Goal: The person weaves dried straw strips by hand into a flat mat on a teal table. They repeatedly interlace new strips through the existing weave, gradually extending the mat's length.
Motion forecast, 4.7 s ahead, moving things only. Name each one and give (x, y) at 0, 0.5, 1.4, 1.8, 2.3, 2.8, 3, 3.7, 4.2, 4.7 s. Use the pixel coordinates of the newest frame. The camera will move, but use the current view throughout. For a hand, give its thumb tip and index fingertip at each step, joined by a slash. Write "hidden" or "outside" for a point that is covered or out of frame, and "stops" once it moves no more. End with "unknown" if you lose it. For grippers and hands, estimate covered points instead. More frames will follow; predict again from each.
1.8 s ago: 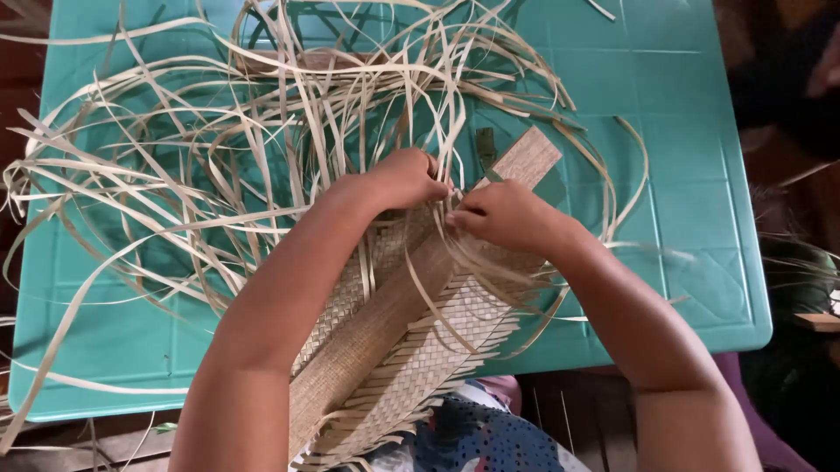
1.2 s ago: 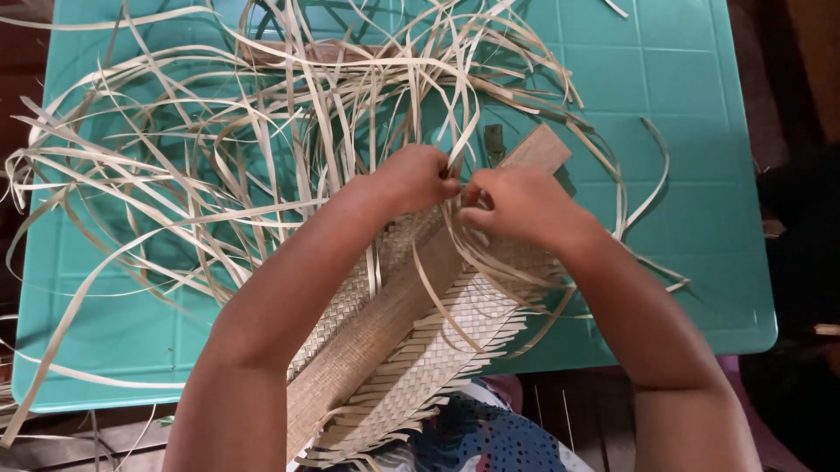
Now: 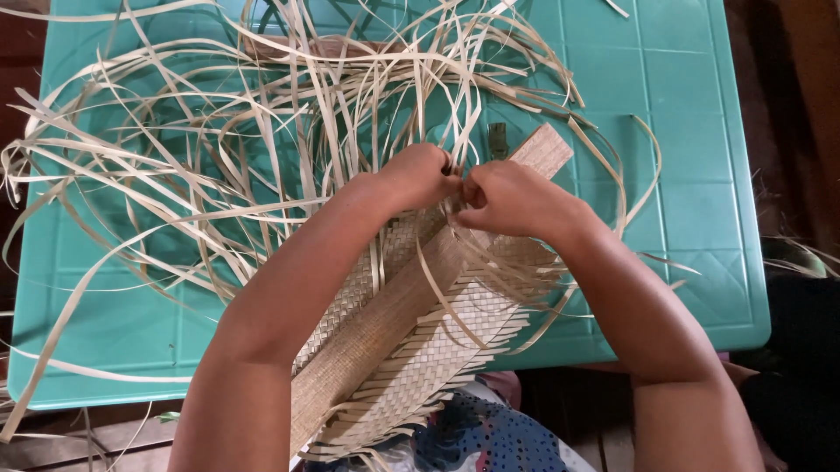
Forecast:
left hand: (461, 183)/(431, 194) (459, 185)/(432, 194) (459, 185)/(439, 201) (461, 185)/(433, 186) (463, 185)/(433, 191) (465, 186)/(444, 199) (466, 188)/(443, 191) (472, 187)/(456, 190) (450, 181)/(434, 187) (431, 182)/(429, 184)
right hand: (452, 220)/(473, 207) (473, 178)/(477, 174) (486, 169)/(481, 159) (571, 82)/(565, 92) (474, 178)/(477, 174) (473, 189)/(480, 188) (465, 171)/(477, 166) (461, 166)/(479, 156) (461, 159)/(479, 154) (464, 185)/(459, 176)

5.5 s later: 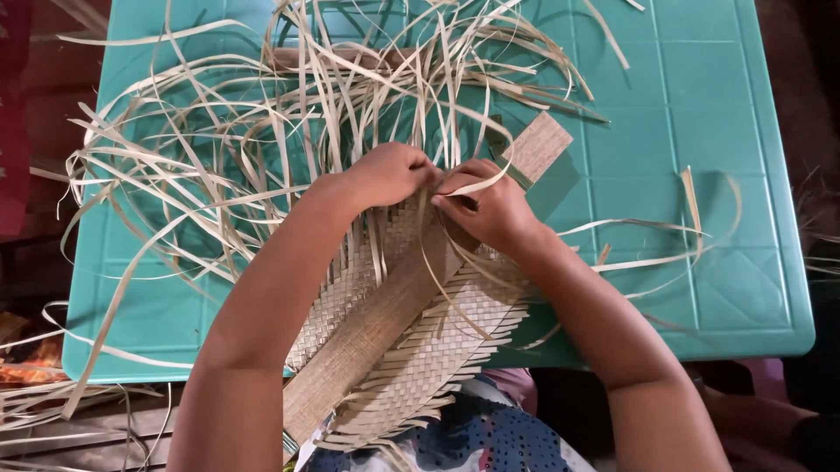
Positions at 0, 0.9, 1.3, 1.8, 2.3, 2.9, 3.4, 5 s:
left hand: (428, 175)/(428, 192) (436, 182)/(436, 187) (434, 181)/(438, 183) (433, 181)/(419, 190) (435, 185)/(429, 197) (442, 174)/(428, 190) stops
right hand: (437, 199)/(439, 191) (441, 209)/(454, 211) (454, 194)/(451, 200) (499, 64)/(485, 65) (447, 199)/(478, 189) (463, 188)/(468, 184) (455, 196)/(473, 199) (449, 187)/(468, 202)

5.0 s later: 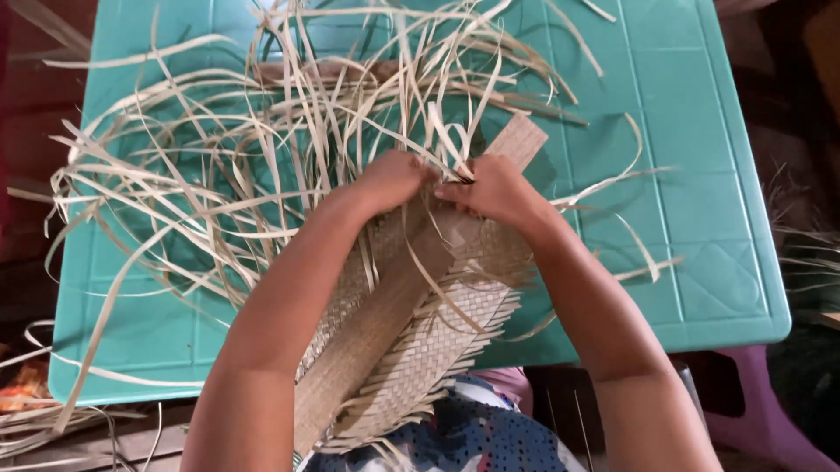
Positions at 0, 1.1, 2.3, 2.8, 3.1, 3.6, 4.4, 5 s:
left hand: (433, 183)/(426, 194) (447, 186)/(427, 194) (445, 188)/(431, 197) (417, 183)/(414, 188) (414, 182)/(414, 181) (413, 185)/(417, 184) (450, 158)/(429, 169) (458, 193)/(452, 192)

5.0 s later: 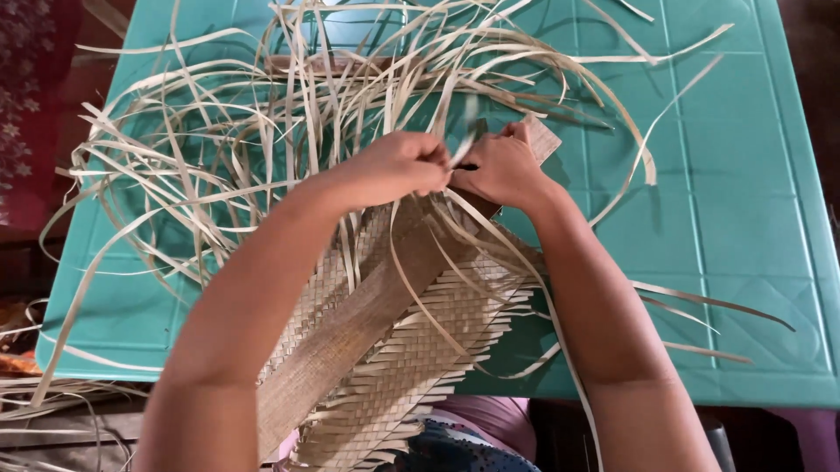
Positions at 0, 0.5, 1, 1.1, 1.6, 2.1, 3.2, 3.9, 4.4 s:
left hand: (444, 187)/(441, 188) (271, 134)/(263, 138) (456, 186)/(457, 181) (456, 207)/(444, 207) (448, 174)/(438, 168) (443, 171)/(435, 171) (427, 182)/(428, 177) (438, 176)/(428, 176) (448, 173)/(431, 165)

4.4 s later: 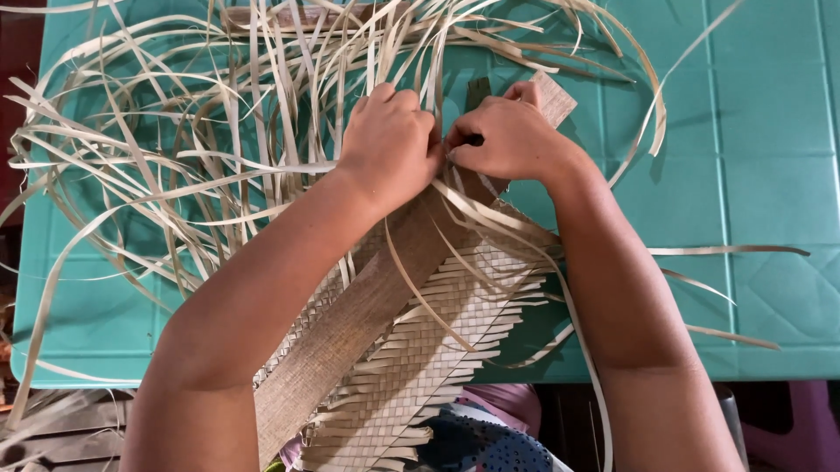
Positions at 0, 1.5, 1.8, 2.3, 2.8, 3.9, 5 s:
woven straw mat with loose strips: (391, 302) (391, 301) (389, 301) (389, 302) (390, 301) (380, 301) (368, 314)
left hand: (444, 147)/(424, 137) (414, 170)/(410, 177) (403, 126)/(390, 124) (415, 152)/(392, 158) (398, 146)/(403, 155) (410, 151)/(405, 161) (400, 162)/(402, 172)
right hand: (457, 148)/(458, 162) (455, 141)/(460, 159) (450, 146)/(453, 159) (451, 145)/(452, 158) (448, 146)/(449, 157) (437, 130)/(433, 113) (446, 145)/(444, 145)

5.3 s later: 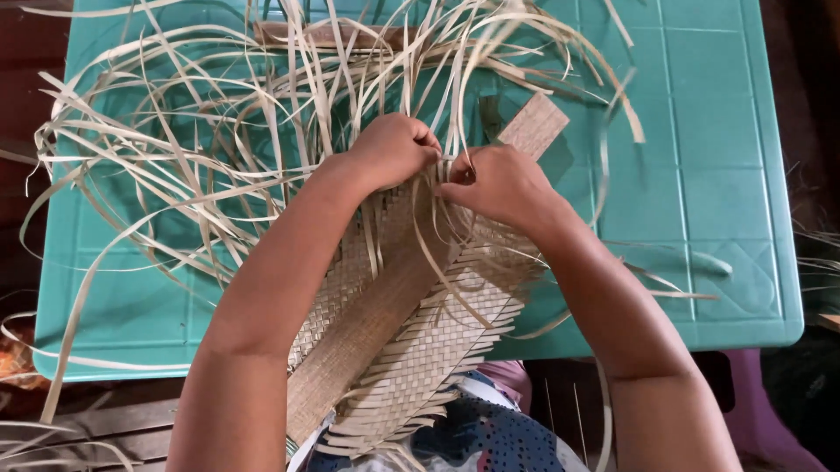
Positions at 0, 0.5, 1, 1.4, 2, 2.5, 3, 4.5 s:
right hand: (440, 190)/(454, 189) (446, 183)/(454, 174) (452, 171)/(464, 163) (461, 130)/(466, 129) (459, 179)/(462, 173) (460, 157)/(457, 150) (474, 88)/(470, 84) (446, 181)/(469, 175)

